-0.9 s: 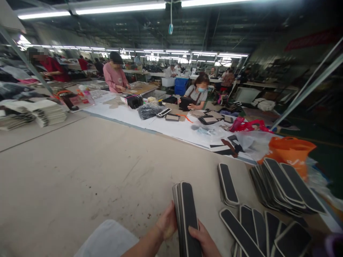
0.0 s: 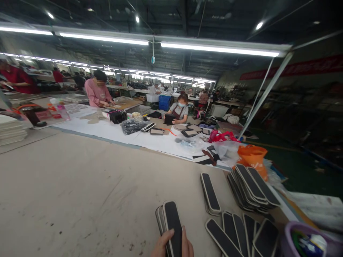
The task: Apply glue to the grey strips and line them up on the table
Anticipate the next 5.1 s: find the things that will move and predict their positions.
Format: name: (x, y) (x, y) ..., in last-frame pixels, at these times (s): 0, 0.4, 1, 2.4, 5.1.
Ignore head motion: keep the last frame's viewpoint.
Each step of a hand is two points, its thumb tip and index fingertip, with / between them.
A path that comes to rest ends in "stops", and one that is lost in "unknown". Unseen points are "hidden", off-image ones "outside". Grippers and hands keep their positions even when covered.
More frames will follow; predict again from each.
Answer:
bundle of grey strips with pale edges: (171, 230) (177, 237) (216, 185) (211, 186) (215, 187)
left hand: (170, 228)/(177, 228) (179, 227)/(183, 231) (164, 233)/(165, 219) stops

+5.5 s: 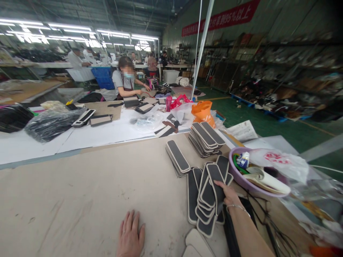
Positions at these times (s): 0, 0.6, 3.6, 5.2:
bundle of grey strips with pale edges: (212, 190) (192, 244) (140, 256) (179, 154)
left hand: (141, 226)/(138, 214) (127, 224)/(141, 219) outside/(138, 246) unknown
right hand: (214, 181)/(215, 182) (191, 251)/(192, 240) outside/(153, 251) (180, 155)/(180, 152)

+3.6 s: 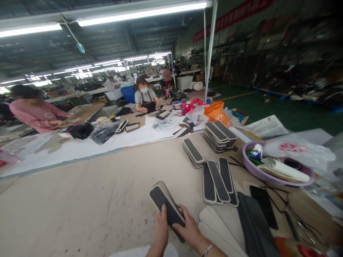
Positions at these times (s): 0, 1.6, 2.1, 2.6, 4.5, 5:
bundle of grey strips with pale edges: (169, 209) (195, 148) stops
right hand: (178, 226)/(177, 207) (195, 147)/(195, 146) (196, 149)/(196, 150) (192, 152)/(202, 142) (208, 173)/(221, 168) (216, 174)/(235, 174)

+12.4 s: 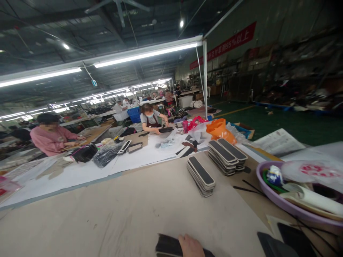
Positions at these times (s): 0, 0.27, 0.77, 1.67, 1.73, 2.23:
bundle of grey strips with pale edges: (180, 248) (174, 231) (186, 241) (189, 182) stops
right hand: (187, 248)/(180, 242) (176, 255)/(174, 236) (180, 243)/(181, 233) (223, 221)/(226, 210) stops

